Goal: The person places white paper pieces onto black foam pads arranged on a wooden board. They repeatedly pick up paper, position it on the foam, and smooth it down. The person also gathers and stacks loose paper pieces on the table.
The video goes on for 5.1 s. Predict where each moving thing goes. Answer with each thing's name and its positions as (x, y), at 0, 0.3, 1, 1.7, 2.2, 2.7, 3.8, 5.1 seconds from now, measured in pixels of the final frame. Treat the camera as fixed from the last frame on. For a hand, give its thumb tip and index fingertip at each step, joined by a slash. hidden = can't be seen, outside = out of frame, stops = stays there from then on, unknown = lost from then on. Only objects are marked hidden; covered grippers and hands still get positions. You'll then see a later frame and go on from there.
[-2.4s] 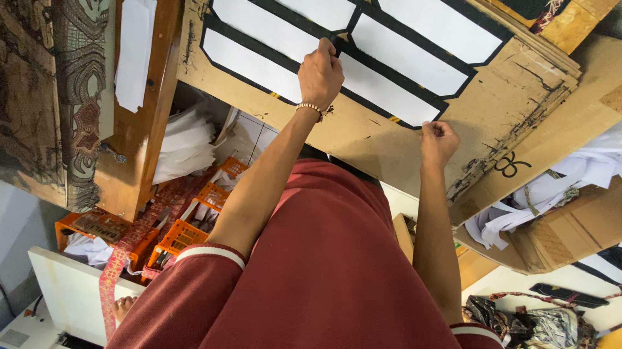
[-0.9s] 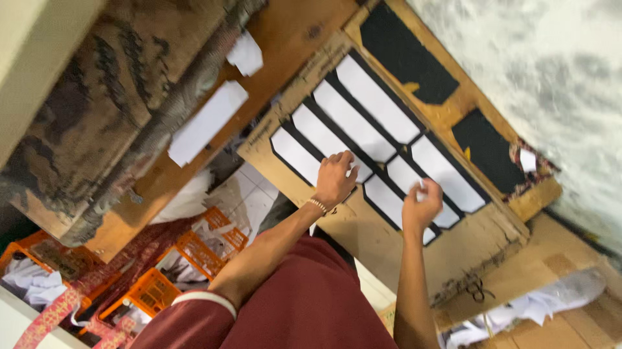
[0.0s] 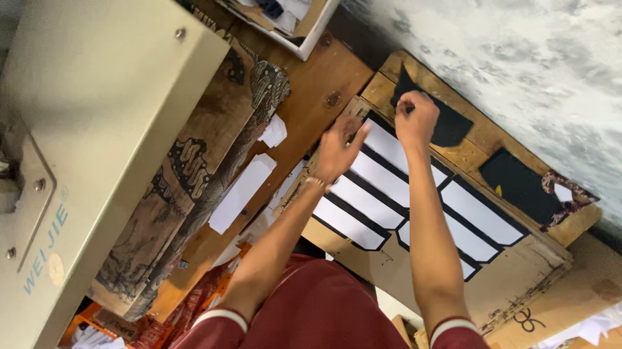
black foam pad with yellow mark: (437, 116) (427, 124) (410, 269) (412, 249) (413, 251) (414, 263) stops
white paper strip with clipped corners: (243, 192) (243, 192) (243, 192) (243, 192) (243, 192) (243, 192) (252, 174) (402, 285)
left hand: (370, 127)/(355, 120) (443, 126)/(438, 101) (410, 249)/(410, 229) (387, 230)/(387, 222) (382, 228)/(385, 219) (272, 195)/(264, 176) (253, 191)/(238, 172) (365, 274)/(357, 266)
right hand: (399, 101)/(400, 98) (417, 163)/(437, 154) (428, 301)/(429, 290) (442, 270)/(445, 271) (443, 271)/(445, 271) (457, 297)/(463, 295) (439, 293)/(440, 294) (422, 294)/(418, 290)

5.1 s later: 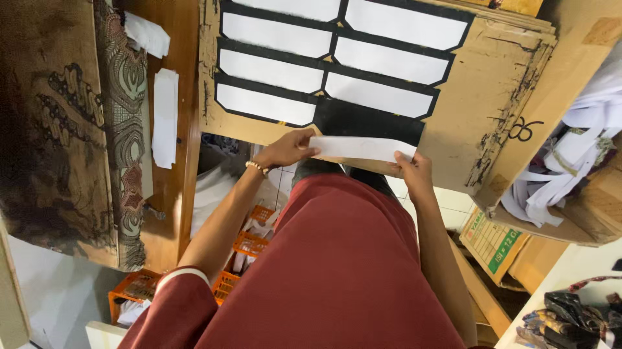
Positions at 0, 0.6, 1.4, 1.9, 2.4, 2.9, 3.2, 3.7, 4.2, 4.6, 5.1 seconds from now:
white paper strip with clipped corners: (363, 147) (368, 128) (368, 124) (367, 122) (368, 120) stops
left hand: (318, 151)/(311, 149) (324, 124)/(315, 127) (321, 115)/(317, 117) (320, 115)/(317, 116) (319, 114)/(317, 116) (320, 111)/(317, 114) (321, 111)/(316, 114) (360, 131)/(357, 120) (360, 129)/(358, 120) (336, 131)/(335, 112) (333, 124)/(332, 110)
right hand: (397, 153)/(394, 153) (406, 134)/(402, 132) (405, 139)/(409, 144) (410, 137)/(413, 141) (413, 136)/(415, 140) (415, 134)/(419, 140) (400, 133)/(405, 126) (373, 121)/(372, 115) (389, 139)/(395, 136) (398, 164)/(402, 154) (349, 128)/(349, 123)

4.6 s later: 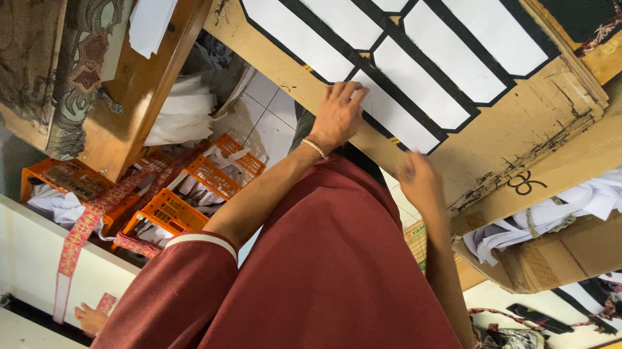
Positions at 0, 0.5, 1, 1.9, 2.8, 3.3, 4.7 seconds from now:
left hand: (358, 111)/(368, 90) (357, 101)/(364, 86) (352, 99)/(363, 87) (337, 134)/(339, 125) (369, 119)/(367, 106) (270, 162)/(266, 157) (296, 153)/(293, 143)
right hand: (399, 169)/(407, 162) (371, 112)/(373, 107) (397, 176)/(408, 169) (377, 118)/(381, 108) (384, 118)/(387, 107) stops

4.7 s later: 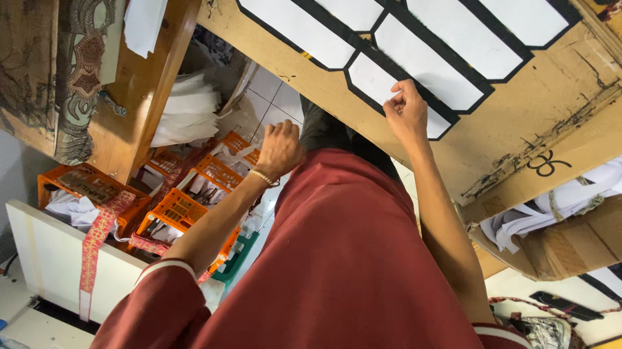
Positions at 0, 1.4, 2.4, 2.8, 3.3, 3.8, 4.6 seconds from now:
left hand: (300, 144)/(297, 134) (288, 148)/(290, 138) (371, 122)/(379, 106) (367, 130)/(388, 114) (371, 132)/(388, 114) (374, 126)/(391, 110) (358, 87)/(361, 56)
right hand: (388, 103)/(393, 92) (385, 102)/(392, 93) (455, 164)/(494, 170) (454, 151)/(503, 173) (460, 162)/(503, 176) (467, 166)/(492, 173) (413, 127)/(438, 120)

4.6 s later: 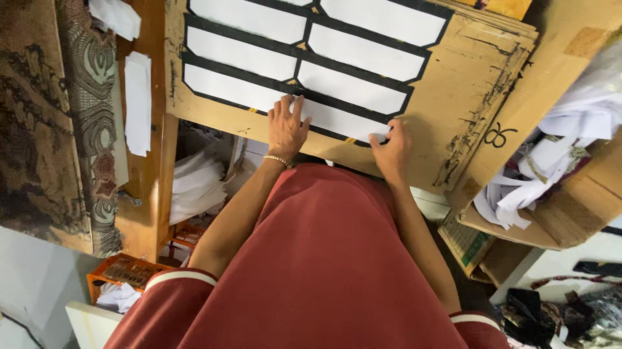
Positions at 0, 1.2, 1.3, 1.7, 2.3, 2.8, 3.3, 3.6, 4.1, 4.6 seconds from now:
left hand: (309, 120)/(301, 96) (316, 109)/(308, 93) (316, 109)/(309, 92) (313, 110)/(309, 87) (295, 97)/(293, 87) (294, 94)/(290, 87) (294, 93)/(289, 84) (294, 95)/(288, 75) (274, 128)/(266, 124) (265, 127)/(250, 133)
right hand: (370, 136)/(388, 123) (375, 130)/(390, 124) (376, 129)/(390, 121) (376, 130)/(390, 123) (386, 129)/(400, 120) (387, 127)/(400, 122) (386, 125)/(399, 122) (390, 125)/(403, 121) (442, 156)/(471, 157) (438, 161)/(463, 159)

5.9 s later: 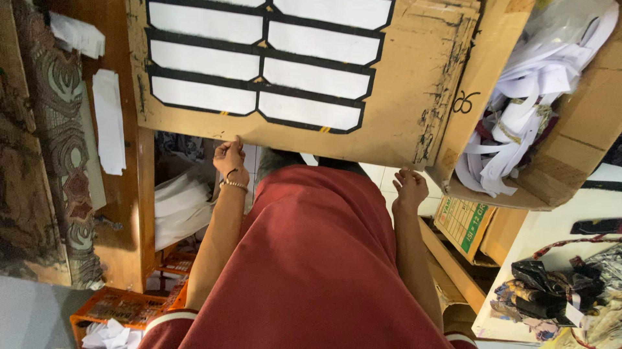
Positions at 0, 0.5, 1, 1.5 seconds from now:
black foam pad with yellow mark: (309, 111) (309, 111) (309, 111) (304, 95)
white paper strip with clipped corners: (309, 111) (309, 111) (309, 111) (301, 95)
white paper strip with clipped corners: (316, 79) (316, 79) (316, 79) (311, 60)
left hand: (236, 132)/(231, 139) (236, 133)/(225, 139) (220, 131)/(211, 135) (171, 116)/(175, 122)
right hand: (404, 168)/(408, 168) (411, 165)/(409, 164) (429, 137)/(433, 123) (437, 109)/(441, 86)

